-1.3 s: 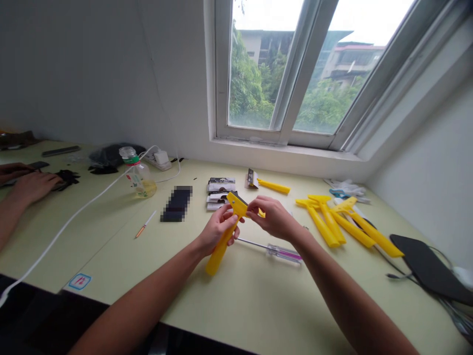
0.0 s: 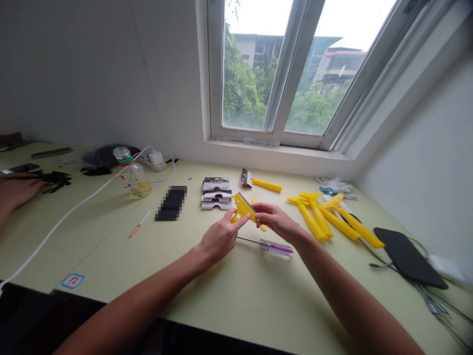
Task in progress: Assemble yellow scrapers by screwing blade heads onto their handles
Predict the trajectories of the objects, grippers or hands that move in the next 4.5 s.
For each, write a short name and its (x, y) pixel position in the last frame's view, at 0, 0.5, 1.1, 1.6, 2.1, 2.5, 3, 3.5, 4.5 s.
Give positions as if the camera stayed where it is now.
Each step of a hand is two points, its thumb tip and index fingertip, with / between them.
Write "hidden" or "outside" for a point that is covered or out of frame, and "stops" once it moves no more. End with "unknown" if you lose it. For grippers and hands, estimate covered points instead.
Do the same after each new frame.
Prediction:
yellow scraper with blade: (234, 219) (219, 220) (224, 232) (227, 234) (226, 232) (226, 232) (226, 235) (226, 238) (227, 245)
left hand: (235, 227)/(252, 216) (232, 208)/(230, 193) (238, 216)/(238, 200) (239, 218)/(238, 201) (238, 218)/(237, 202) (238, 217)/(237, 202) (237, 220)/(241, 203) (238, 222)/(244, 205) (241, 229)/(248, 212)
right hand: (255, 215)/(249, 212) (298, 215)/(294, 218) (294, 218)/(294, 223) (295, 215)/(292, 217) (296, 226)/(290, 225) (295, 225)/(290, 227) (259, 212)/(256, 212) (247, 210)/(246, 210) (251, 215)/(250, 210)

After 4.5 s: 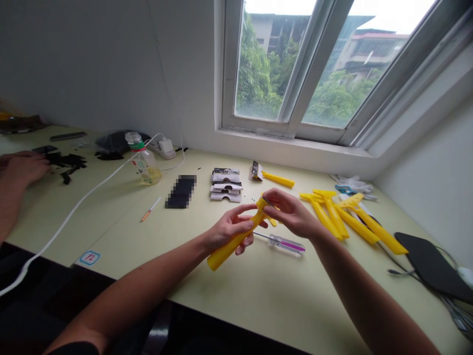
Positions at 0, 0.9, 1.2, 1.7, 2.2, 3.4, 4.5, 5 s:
yellow scraper with blade: (238, 238) (240, 242) (238, 243) (226, 218) (227, 219) stops
screwdriver with clear purple handle: (273, 241) (273, 241) (273, 241) (274, 240) hidden (302, 205) (292, 191) (293, 190)
left hand: (254, 223)/(261, 206) (257, 226)/(256, 213) (256, 223)/(255, 211) (237, 200)/(233, 192) (238, 201)/(233, 192) (241, 206)/(236, 197) stops
right hand: (265, 210)/(263, 204) (262, 212)/(255, 205) (259, 208)/(253, 197) (290, 253)/(289, 247) unknown

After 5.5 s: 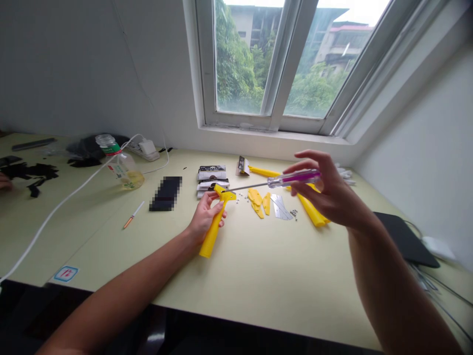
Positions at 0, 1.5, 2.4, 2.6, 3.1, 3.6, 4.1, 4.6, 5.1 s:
yellow scraper with blade: (215, 222) (215, 222) (214, 222) (214, 222) (206, 210) (216, 213) (249, 215) (263, 205) (273, 170)
screwdriver with clear purple handle: (274, 182) (277, 179) (275, 182) (275, 180) (282, 220) (258, 238) stops
left hand: (227, 202)/(221, 196) (227, 201)/(221, 195) (227, 202)/(221, 197) (227, 202)/(222, 196) (209, 191)/(207, 181) (226, 200)/(213, 197) (218, 183)/(221, 186) (208, 181)/(206, 163) (213, 177)/(213, 163)
right hand: (293, 180)/(294, 159) (293, 178)/(296, 157) (290, 182)/(293, 157) (290, 183)/(291, 161) (299, 228)/(293, 213) (254, 242)/(248, 226) (244, 226)/(243, 216) (260, 216)/(257, 206) (268, 178)/(267, 172)

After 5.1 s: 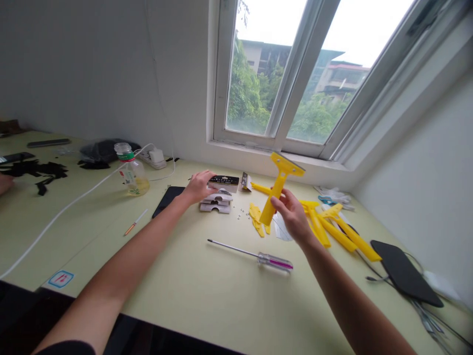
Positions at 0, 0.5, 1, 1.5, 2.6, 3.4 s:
yellow scraper with blade: (276, 189) (270, 186) (256, 190) (259, 197) (255, 210) (216, 239)
black and white cardboard sleeve: (223, 182) (249, 215) (249, 223) (242, 222) (241, 218) (239, 215)
left hand: (217, 190)/(218, 177) (237, 227)/(241, 213) (238, 218)/(234, 213) (231, 208)/(226, 205) (239, 222)/(231, 204) (237, 217)/(228, 190)
right hand: (272, 197)/(271, 191) (261, 200)/(263, 194) (249, 207)/(251, 203) (249, 206)/(251, 201) (270, 199)/(268, 201) (252, 207)/(249, 201)

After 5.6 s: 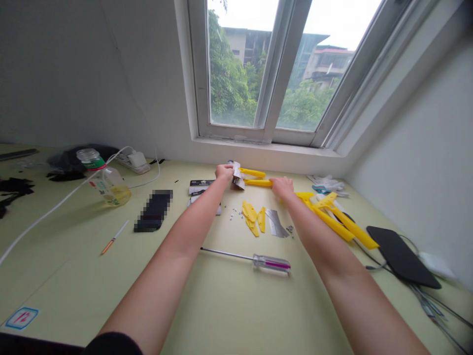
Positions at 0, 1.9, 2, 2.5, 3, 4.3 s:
yellow scraper handle: hidden (289, 192) (271, 194) (221, 206) (225, 210) (231, 219)
yellow plastic clamp plate: hidden hidden hidden (241, 213) (251, 202) (256, 211)
left hand: (234, 165)/(231, 165) (242, 305)/(260, 289) (257, 226)/(262, 203) (232, 219)/(229, 215) (236, 226)/(228, 220) (239, 234)/(233, 217)
right hand: (270, 187)/(272, 182) (290, 193)/(286, 190) (270, 194)/(265, 189) (246, 212)/(250, 209) (261, 203)/(259, 205) (278, 225)/(283, 226)

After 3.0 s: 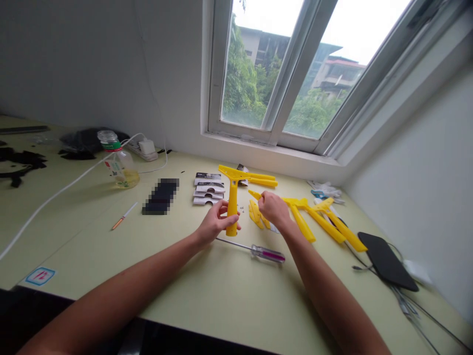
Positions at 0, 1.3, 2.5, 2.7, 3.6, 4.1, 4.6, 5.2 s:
yellow scraper handle: (233, 199) (235, 207) (236, 209) (237, 208) (251, 233) (252, 240) (233, 261) (227, 258)
metal scraper blade: hidden (276, 219) (271, 218) (272, 217) (270, 200) (273, 205) (255, 218) (247, 215)
yellow plastic clamp plate: (256, 195) (260, 204) stops
left hand: (240, 215)/(233, 210) (243, 223)/(237, 208) (243, 227)/(239, 210) (243, 227)/(239, 210) (254, 257)/(255, 235) (255, 269)/(258, 242) (252, 240)/(253, 234) (248, 233)/(245, 230)
right hand: (262, 199)/(260, 201) (276, 222)/(281, 224) (277, 226)/(274, 214) (278, 226)/(276, 223) (271, 201)/(271, 202) (272, 208)/(271, 210) (254, 219)/(255, 222) (261, 209)/(257, 207)

